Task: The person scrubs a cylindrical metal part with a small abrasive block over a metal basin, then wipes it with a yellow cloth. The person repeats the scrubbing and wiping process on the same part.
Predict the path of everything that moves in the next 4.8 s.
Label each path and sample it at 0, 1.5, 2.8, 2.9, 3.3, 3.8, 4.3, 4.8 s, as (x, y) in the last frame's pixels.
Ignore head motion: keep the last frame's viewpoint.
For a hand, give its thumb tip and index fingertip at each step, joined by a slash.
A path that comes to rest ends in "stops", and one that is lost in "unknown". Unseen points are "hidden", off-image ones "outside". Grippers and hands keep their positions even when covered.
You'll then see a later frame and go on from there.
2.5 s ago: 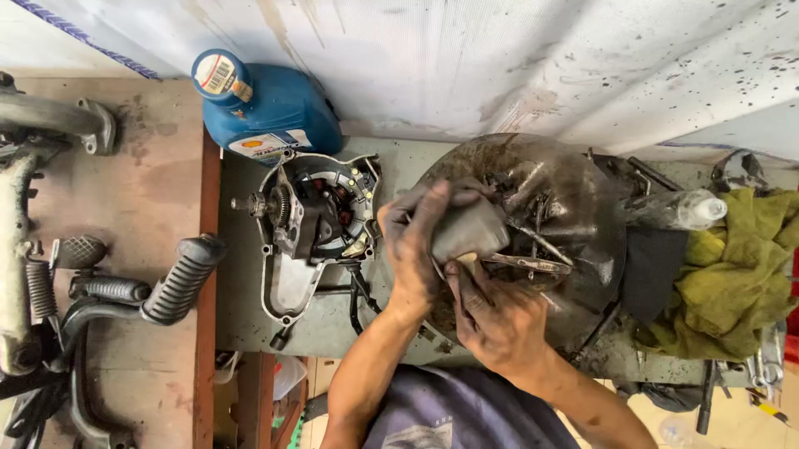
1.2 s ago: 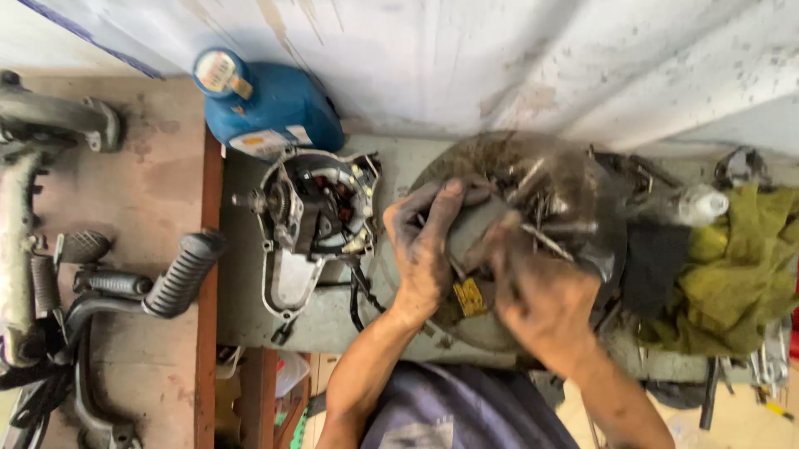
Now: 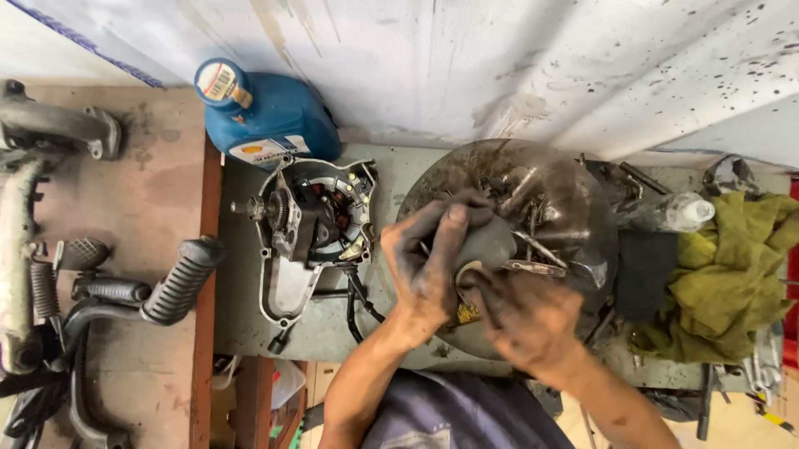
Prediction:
cylindrical metal housing: (484, 243) (472, 239) (478, 238) (483, 257) (485, 244) (478, 253) (477, 253) (482, 262)
small brown abrasive piece: (471, 271) (481, 256) (479, 262) (522, 217) (489, 267) (507, 235) (508, 232) (516, 241)
left hand: (457, 208)/(481, 207) (445, 202)/(460, 207) (445, 195)/(474, 191) (469, 212)/(488, 205) (458, 204)/(482, 204) (450, 209)/(474, 210) (451, 213)/(472, 212) (455, 211)/(484, 218)
right hand: (480, 293)/(476, 286) (485, 313)/(486, 300) (470, 282)/(470, 270) (482, 256)/(506, 228) (476, 292)/(477, 296) (488, 288)/(487, 298) (501, 278)/(493, 274) (502, 293)/(508, 282)

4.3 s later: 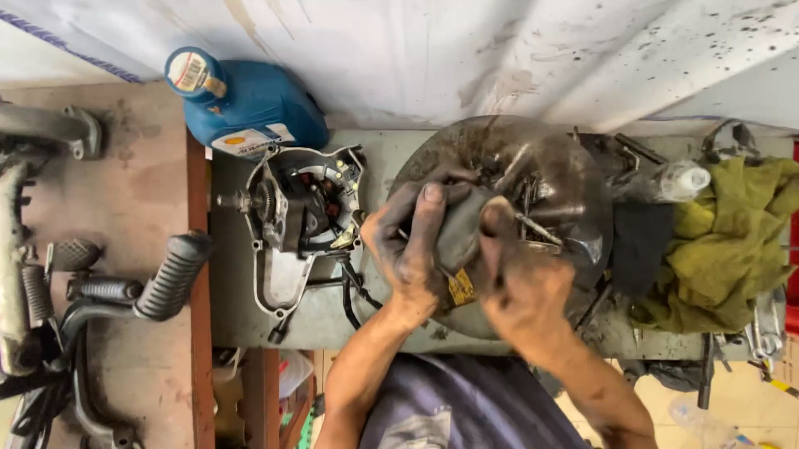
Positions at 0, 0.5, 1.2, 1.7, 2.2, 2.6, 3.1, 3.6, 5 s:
cylindrical metal housing: (462, 228) (466, 237) (468, 222) (474, 247) (463, 237) (521, 220) (520, 217) (500, 211) (484, 226)
small brown abrasive piece: (498, 207) (505, 216) (517, 232) (542, 250) (529, 249) (574, 217) (590, 196) (567, 198) (552, 217)
left hand: (434, 189)/(457, 187) (435, 186)/(468, 193) (434, 209)/(479, 165) (442, 209)/(481, 199) (430, 194)/(466, 191) (527, 304)/(524, 163) (535, 285)/(559, 142) (509, 265)/(531, 154) (505, 287)/(515, 175)
right hand: (491, 254)/(485, 250) (494, 268)/(500, 257) (561, 260)/(525, 253) (509, 260)/(569, 212) (488, 256)/(563, 200) (542, 223)/(559, 172) (549, 194)/(583, 155) (519, 222)/(581, 153) (508, 238)/(578, 165)

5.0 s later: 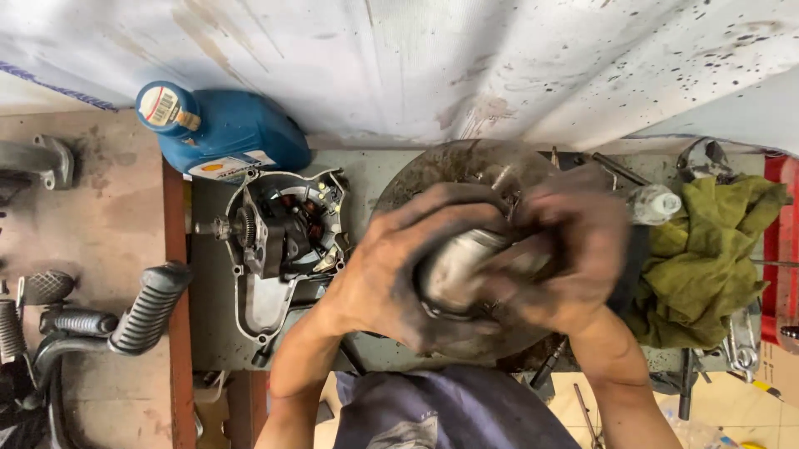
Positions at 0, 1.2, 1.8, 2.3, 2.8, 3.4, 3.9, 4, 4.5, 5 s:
small brown abrasive piece: (528, 258) (528, 237) (523, 239) (502, 276) (538, 244) (540, 247) (544, 259) (559, 244) (541, 262) (521, 288)
left hand: (483, 328)/(490, 220) (469, 303)/(492, 195) (459, 308)/(489, 201) (469, 322)/(488, 219) (483, 332)/(491, 220) (489, 339)/(494, 219) (495, 352)/(498, 225) (496, 350)/(503, 225) (490, 352)/(493, 222) (476, 347)/(493, 226)
right hand: (486, 278)/(552, 207) (481, 256)/(552, 187) (477, 255)/(548, 185) (457, 297)/(518, 212) (494, 260)/(572, 188) (495, 268)/(567, 201) (500, 280)/(593, 213) (520, 255)/(608, 187) (495, 277)/(580, 211) (473, 306)/(538, 239)

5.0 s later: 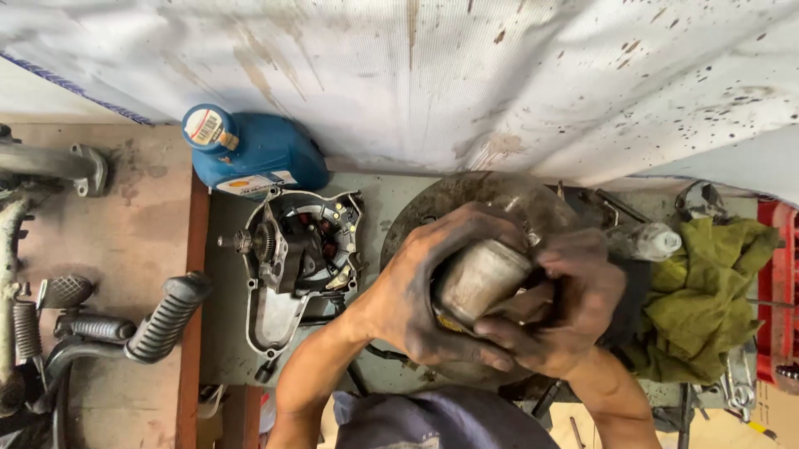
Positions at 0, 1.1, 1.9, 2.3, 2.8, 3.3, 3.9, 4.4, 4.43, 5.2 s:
cylindrical metal housing: (481, 282) (481, 290) (493, 294) (490, 273) (486, 276) (478, 284) (483, 276) stops
small brown abrasive piece: (529, 303) (544, 294) (575, 267) (562, 292) (567, 253) (558, 259) (550, 272) (549, 270) (529, 294) (527, 300)
left hand: (487, 357)/(507, 243) (501, 362)/(508, 250) (511, 375)/(524, 252) (495, 363)/(508, 245) (459, 292)/(500, 223) (497, 347)/(501, 229) (494, 360)/(499, 231) (499, 344)/(498, 228) (497, 349)/(500, 233) (488, 363)/(495, 239)
right hand: (481, 319)/(547, 257) (506, 276)/(607, 214) (539, 280)/(611, 219) (514, 298)/(594, 235) (529, 255)/(603, 211) (514, 267)/(577, 224) (503, 274)/(577, 237) (509, 270)/(577, 227) (505, 283)/(571, 233) (556, 222)/(614, 195)

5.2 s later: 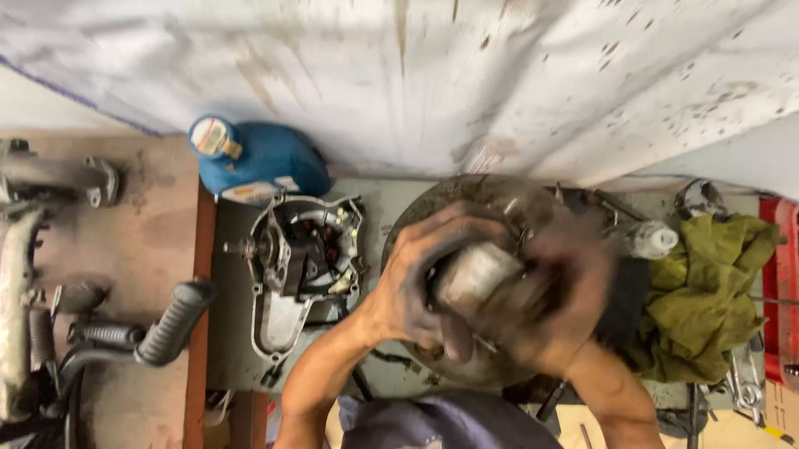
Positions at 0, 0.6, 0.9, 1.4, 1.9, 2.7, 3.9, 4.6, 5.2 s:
cylindrical metal housing: (477, 279) (470, 284) (483, 284) (478, 269) (477, 260) (478, 289) (479, 286) (477, 280) (480, 293)
small brown abrasive piece: (521, 299) (559, 271) (572, 264) (563, 274) (561, 265) (526, 329) (529, 315) (547, 280) (535, 311)
left hand: (479, 359)/(487, 240) (462, 369)/(495, 238) (499, 340)/(503, 235) (457, 298)/(504, 222) (481, 304)/(494, 220) (465, 337)/(502, 244) (481, 393)/(503, 246) (498, 370)/(505, 242) (492, 363)/(503, 253)
right hand: (547, 222)/(602, 195) (533, 277)/(566, 242) (545, 258)/(605, 225) (485, 343)/(535, 302) (491, 336)/(545, 296) (517, 307)/(558, 292) (510, 283)/(571, 246) (518, 284)/(579, 241) (503, 296)/(544, 284)

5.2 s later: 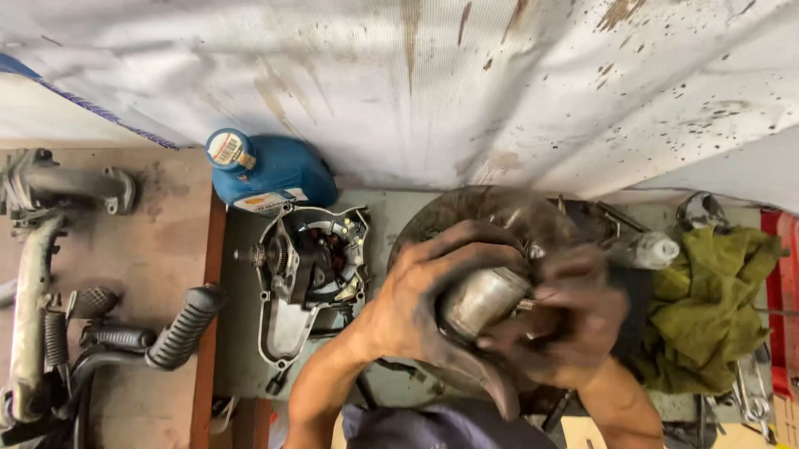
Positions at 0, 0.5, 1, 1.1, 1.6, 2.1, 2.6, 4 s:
cylindrical metal housing: (483, 302) (481, 303) (487, 302) (492, 300) (484, 295) (482, 299) (464, 272) (481, 296)
small brown abrasive piece: (537, 321) (533, 323) (544, 292) (553, 285) (528, 315) (528, 319) (559, 335) (527, 326)
left hand: (496, 371)/(505, 262) (493, 365)/(505, 264) (496, 361)/(512, 249) (501, 362)/(513, 243) (496, 358)/(505, 256) (495, 368)/(501, 257) (397, 263)/(466, 215) (453, 243)/(473, 255)
right hand: (506, 305)/(546, 294) (524, 278)/(576, 235) (516, 290)/(579, 246) (500, 317)/(556, 257) (494, 322)/(534, 274) (512, 303)/(548, 276) (521, 363)/(534, 327) (474, 352)/(526, 280)

